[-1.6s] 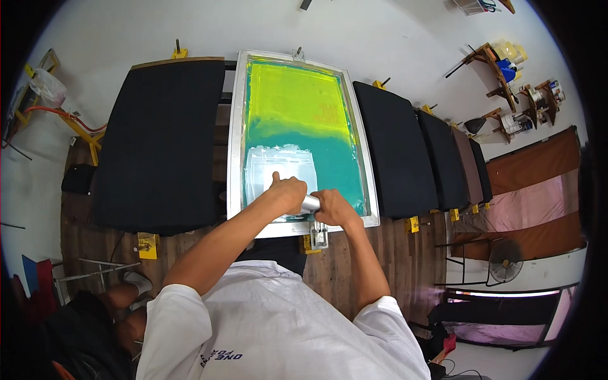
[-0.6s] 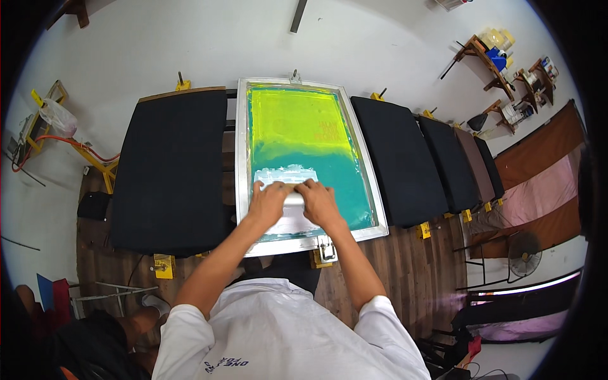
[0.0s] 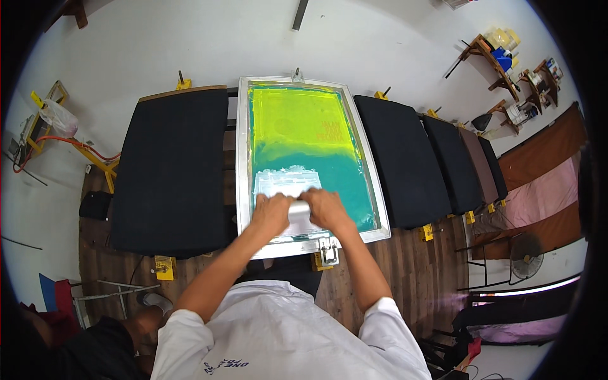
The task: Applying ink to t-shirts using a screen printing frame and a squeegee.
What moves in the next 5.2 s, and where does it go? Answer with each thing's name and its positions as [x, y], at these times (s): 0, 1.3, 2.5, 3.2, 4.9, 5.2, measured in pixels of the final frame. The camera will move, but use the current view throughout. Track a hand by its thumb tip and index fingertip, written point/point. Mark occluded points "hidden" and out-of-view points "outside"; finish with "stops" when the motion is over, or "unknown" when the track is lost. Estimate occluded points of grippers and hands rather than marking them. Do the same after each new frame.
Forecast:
aluminium-handled squeegee: [296, 206] [296, 200] [292, 225] [288, 187] [292, 209] [291, 199]
left hand: [281, 215]/[293, 204] [285, 204]/[302, 193] [276, 229]/[290, 215] [276, 199]/[282, 187] [280, 221]/[287, 211] [277, 207]/[286, 197]
right hand: [313, 212]/[302, 201] [315, 209]/[311, 197] [311, 231]/[298, 214] [306, 194]/[295, 187] [310, 218]/[300, 206] [307, 205]/[298, 195]

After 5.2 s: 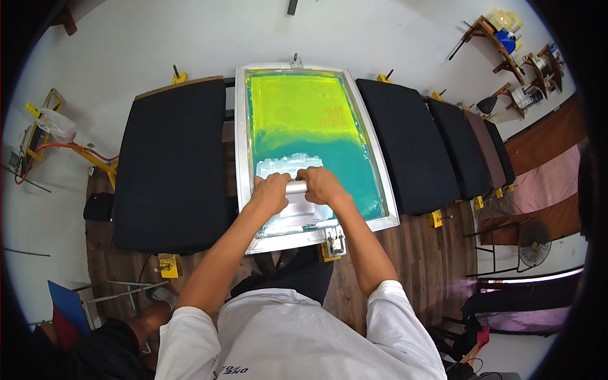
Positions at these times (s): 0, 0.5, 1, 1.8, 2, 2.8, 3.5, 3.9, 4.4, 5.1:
aluminium-handled squeegee: [294, 187] [300, 218] [299, 220] [278, 174] [278, 180] [289, 200] [287, 172] [288, 184] [296, 210] [300, 236]
left hand: [280, 196]/[289, 186] [288, 231]/[293, 220] [286, 230]/[296, 214] [265, 184]/[275, 172] [267, 187]/[277, 175] [273, 208]/[286, 190] [269, 178]/[278, 167] [271, 187]/[281, 176] [276, 212]/[285, 200] [299, 263]/[285, 228]
right hand: [311, 193]/[301, 183] [322, 224]/[310, 215] [318, 225]/[306, 212] [291, 183]/[284, 172] [291, 186]/[287, 177] [299, 203]/[292, 187] [298, 176]/[290, 169] [299, 185]/[293, 177] [306, 209]/[301, 201] [352, 247]/[345, 232]

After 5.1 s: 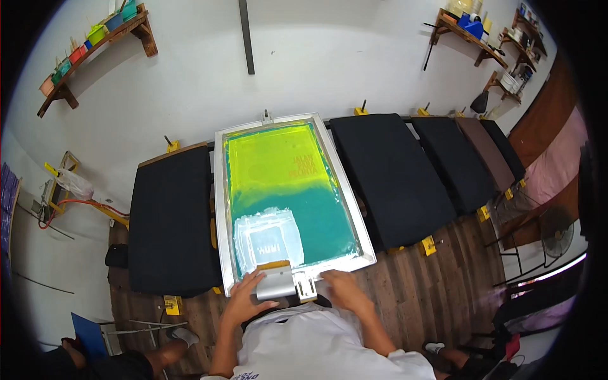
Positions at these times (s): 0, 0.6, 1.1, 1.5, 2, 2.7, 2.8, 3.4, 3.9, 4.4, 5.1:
aluminium-handled squeegee: [275, 281] [150, 292] [150, 292] [150, 292] [150, 292] [150, 292] [150, 292] [150, 292] [150, 292] [155, 294] [149, 264]
screen printing frame with green and yellow mesh: [284, 195] [283, 195] [278, 194] [253, 190] [185, 203] [172, 214] [174, 212] [178, 217] [179, 219] [172, 218] [172, 218]
left hand: [276, 305]/[264, 274] [221, 263]/[226, 269] [213, 264]/[222, 269] [183, 256]/[195, 262] [131, 259]/[147, 266] [125, 268]/[138, 271] [126, 268]/[139, 271] [133, 273]/[143, 277] [139, 276]/[145, 281] [162, 314]/[161, 284] [152, 271]/[159, 266]
right hand: [330, 289]/[323, 275] [364, 231]/[367, 242] [378, 224]/[374, 239] [367, 234]/[360, 250] [284, 249]/[289, 272] [256, 255]/[263, 276] [257, 253]/[264, 274] [249, 256]/[258, 273] [245, 270]/[255, 268] [179, 310]/[172, 287] [169, 271]/[166, 264]

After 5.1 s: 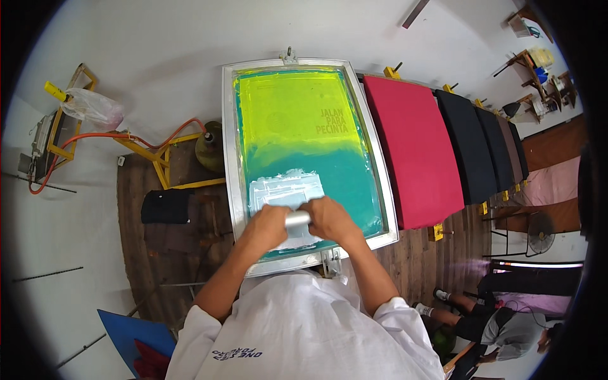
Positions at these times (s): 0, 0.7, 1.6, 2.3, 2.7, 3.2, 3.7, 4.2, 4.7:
aluminium-handled squeegee: [295, 218] [300, 235] [273, 204] [297, 216] [309, 238] [291, 213] [291, 212] [294, 221] [298, 247]
left hand: [281, 229]/[290, 219] [284, 251]/[293, 227] [254, 215]/[264, 195] [281, 226]/[293, 204] [291, 246]/[304, 230] [274, 225]/[285, 207] [273, 224]/[285, 206] [278, 234]/[290, 214] [282, 259]/[293, 240]
right hand: [312, 224]/[302, 215] [316, 241]/[304, 227] [287, 208]/[279, 197] [313, 216]/[302, 208] [325, 248]/[316, 229] [305, 219]/[296, 206] [308, 218]/[299, 207] [312, 227]/[302, 215] [314, 253]/[303, 238]

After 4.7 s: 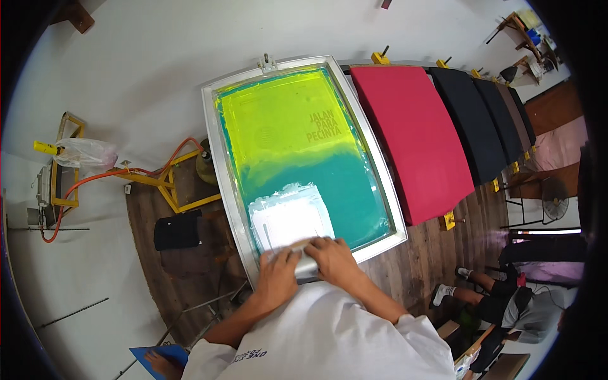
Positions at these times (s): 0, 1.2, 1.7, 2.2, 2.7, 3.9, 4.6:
aluminium-handled squeegee: [302, 261] [299, 267] [302, 263] [289, 243] [296, 213] [298, 250] [291, 241]
left hand: [290, 274]/[298, 253] [286, 281]/[294, 256] [288, 280]/[295, 257] [276, 264]/[282, 238] [283, 226]/[291, 205] [284, 264]/[291, 241] [280, 255]/[289, 234]
right hand: [322, 264]/[309, 250] [317, 267]/[304, 256] [318, 271]/[305, 256] [303, 247]/[295, 236] [315, 214]/[301, 203] [318, 251]/[304, 241] [310, 243]/[300, 234]

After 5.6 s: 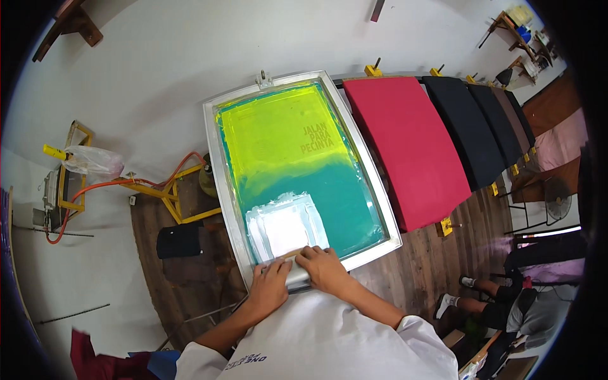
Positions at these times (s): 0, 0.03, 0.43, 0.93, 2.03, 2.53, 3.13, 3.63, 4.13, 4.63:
aluminium-handled squeegee: [295, 270] [294, 270] [273, 217] [293, 265] [285, 228] [275, 234] [272, 254] [293, 240] [291, 256] [289, 233]
left hand: [280, 280]/[287, 259] [281, 285]/[288, 263] [260, 225]/[267, 207] [279, 279]/[286, 259] [272, 242]/[278, 223] [263, 249]/[269, 230] [261, 269]/[265, 248] [278, 255]/[287, 233] [276, 277]/[283, 252] [277, 248]/[283, 228]
right hand: [307, 268]/[297, 257] [309, 272]/[299, 261] [289, 219]/[279, 206] [308, 270]/[299, 256] [307, 231]/[293, 221] [295, 240]/[283, 227] [289, 256]/[278, 243] [313, 242]/[301, 234] [302, 261]/[291, 249] [308, 240]/[290, 225]

